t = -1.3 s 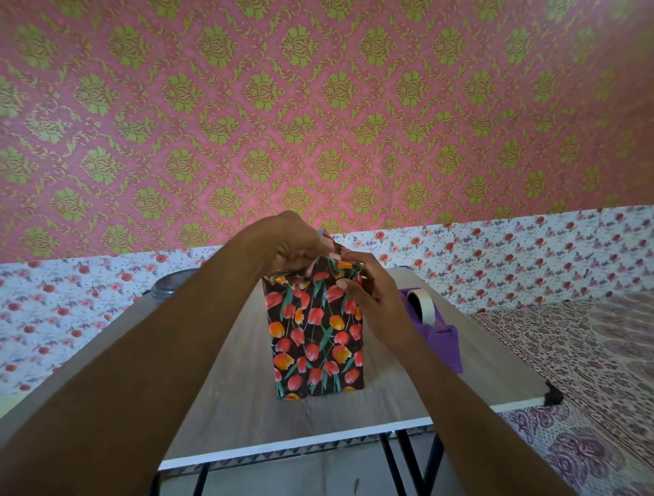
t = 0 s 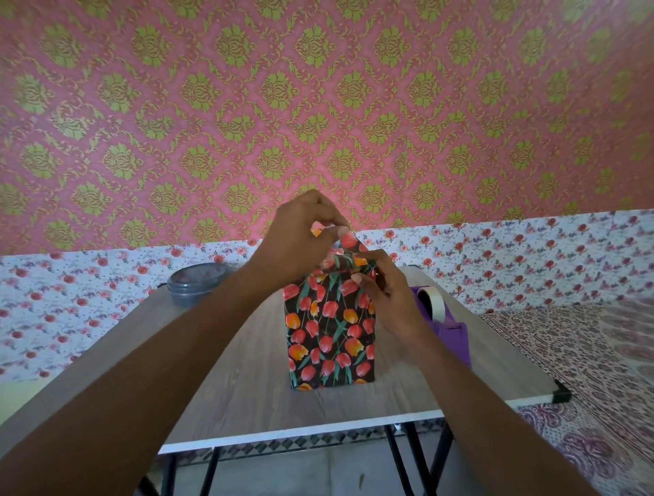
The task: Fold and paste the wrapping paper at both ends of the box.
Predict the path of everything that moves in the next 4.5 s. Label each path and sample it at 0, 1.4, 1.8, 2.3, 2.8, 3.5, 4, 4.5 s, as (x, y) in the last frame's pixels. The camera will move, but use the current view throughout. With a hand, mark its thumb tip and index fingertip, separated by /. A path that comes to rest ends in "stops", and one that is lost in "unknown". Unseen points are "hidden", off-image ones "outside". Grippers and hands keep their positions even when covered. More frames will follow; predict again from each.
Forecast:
left hand: (341, 223)/(347, 222) (349, 207)/(338, 220) (345, 218)/(343, 208) (348, 262)/(352, 253) (340, 255)/(349, 253) (342, 264)/(352, 255) stops
right hand: (355, 270)/(354, 259) (359, 273)/(357, 261) (357, 273)/(356, 260) (357, 274)/(359, 256) (366, 254)/(356, 263) (367, 262)/(358, 264) (425, 289)/(425, 286) (431, 316)/(454, 328)

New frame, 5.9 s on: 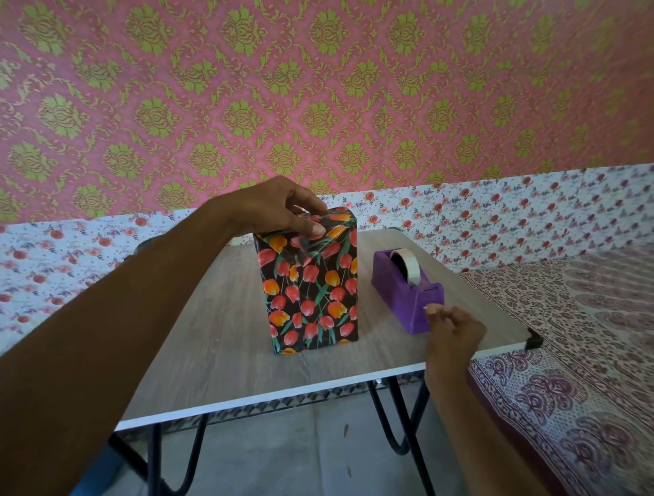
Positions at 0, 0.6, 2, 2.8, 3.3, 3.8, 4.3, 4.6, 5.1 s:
left hand: (325, 226)/(329, 211) (324, 230)/(319, 202) (322, 232)/(320, 208) (308, 218)/(310, 186) (276, 191)/(289, 189) (273, 212)/(275, 216) (286, 212)/(281, 212) (280, 196)/(282, 209) (284, 194)/(280, 192)
right hand: (424, 306)/(427, 312) (364, 211)/(386, 174) (324, 213)/(331, 201) (318, 223)/(346, 211) (329, 209)/(324, 209) (330, 222)/(324, 214) (321, 212)/(323, 203) (324, 190)/(339, 211) (312, 194)/(314, 191)

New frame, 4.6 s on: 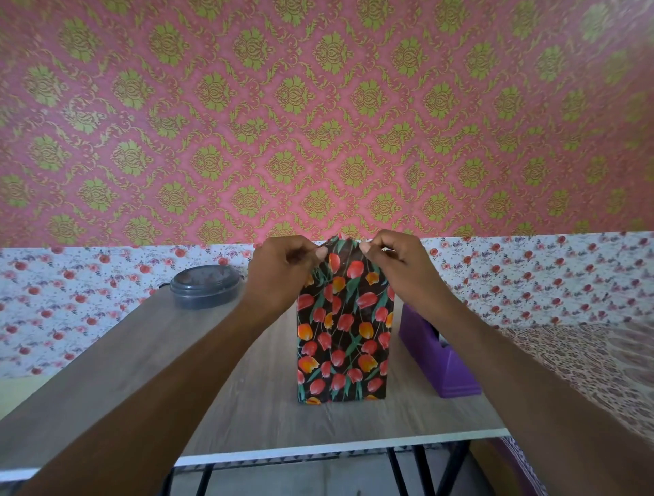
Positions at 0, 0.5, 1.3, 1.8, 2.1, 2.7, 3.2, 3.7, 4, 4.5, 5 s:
left hand: (323, 248)/(323, 260) (326, 246)/(322, 244) (327, 242)/(325, 242) (336, 241)/(334, 249) (333, 241)/(328, 248) (332, 234)/(328, 247) (313, 258)/(312, 253) (323, 254)/(327, 244) (320, 256)/(330, 246) (318, 254)/(324, 250) (331, 255)/(320, 252)
right hand: (364, 244)/(378, 265) (352, 247)/(354, 244) (359, 239)/(355, 239) (357, 242)/(351, 245) (356, 245)/(350, 242) (356, 245)/(353, 247) (358, 246)/(355, 246) (362, 257)/(360, 236) (361, 254)/(360, 246) (361, 253)/(358, 254) (357, 256)/(372, 268)

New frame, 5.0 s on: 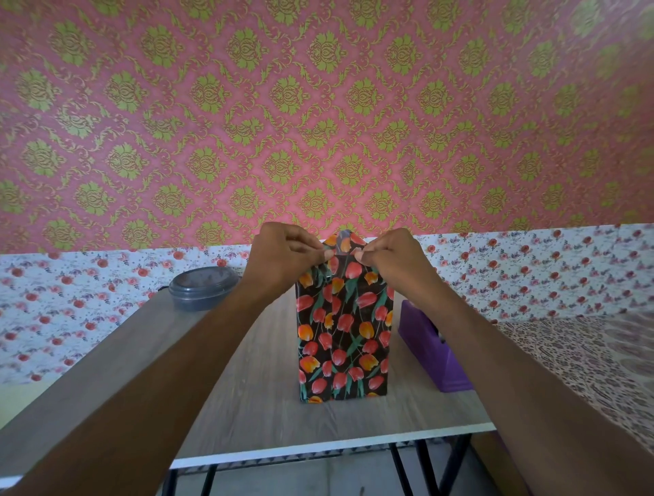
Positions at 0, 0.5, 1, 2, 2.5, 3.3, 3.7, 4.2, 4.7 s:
left hand: (330, 254)/(319, 252) (329, 258)/(316, 253) (322, 259)/(318, 259) (370, 280)/(359, 267) (361, 269)/(357, 263) (363, 267)/(350, 277) (360, 267)/(345, 289) (342, 264)/(345, 270) (348, 268)/(346, 268)
right hand: (356, 254)/(371, 266) (356, 266)/(380, 259) (358, 255)/(382, 246) (426, 291)/(425, 305) (439, 335)/(459, 349) (453, 326)/(462, 337) (472, 371)/(464, 383) (437, 325)/(436, 326) (375, 243)/(397, 194)

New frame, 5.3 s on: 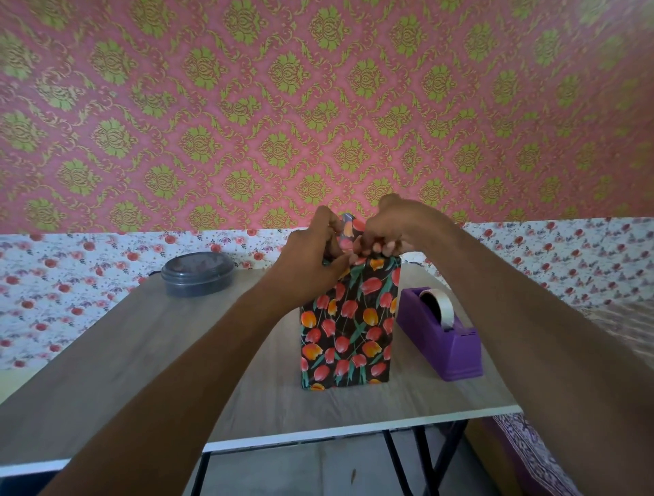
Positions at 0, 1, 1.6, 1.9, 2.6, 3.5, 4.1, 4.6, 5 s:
left hand: (349, 256)/(339, 231) (355, 249)/(369, 242) (361, 257)/(365, 238) (360, 258)/(364, 238) (360, 258)/(362, 238) (336, 250)/(348, 252) (333, 249)/(324, 259) (316, 247)/(306, 263) (316, 250)/(305, 264)
right hand: (371, 249)/(376, 242) (381, 260)/(401, 250) (440, 317)/(460, 330) (444, 328)/(463, 330) (470, 331)/(470, 329) (430, 314)/(424, 313) (352, 227)/(362, 202) (341, 250)/(348, 243) (343, 255)/(347, 254)

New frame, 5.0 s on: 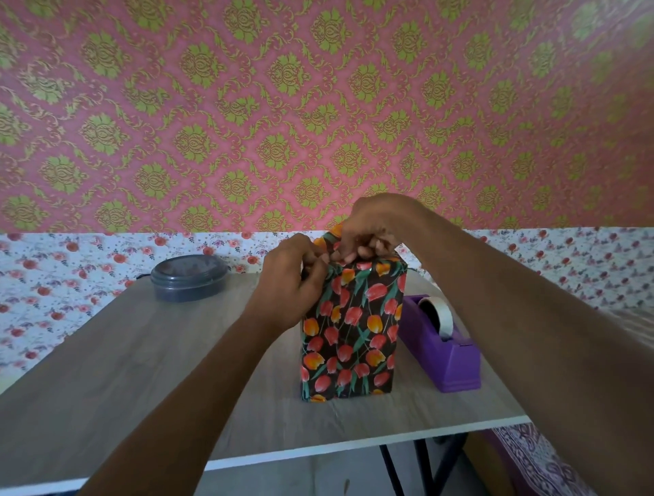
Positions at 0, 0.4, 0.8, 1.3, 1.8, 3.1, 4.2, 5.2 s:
box wrapped in black tulip-print paper: (352, 326) (351, 325) (352, 324) (353, 321) (307, 343) (336, 320) (329, 325) (331, 332)
left hand: (321, 256)/(310, 270) (322, 254)/(309, 270) (324, 255)/(310, 271) (336, 255)/(317, 245) (293, 237)/(300, 251) (307, 262)/(315, 254) (303, 245)/(307, 235) (298, 242)/(295, 243)
right hand: (348, 261)/(352, 260) (340, 253)/(367, 253) (353, 256)/(382, 232) (361, 231)/(380, 248) (360, 226)/(354, 253) (363, 245)/(380, 256) (354, 247)/(354, 228) (354, 243)/(350, 239)

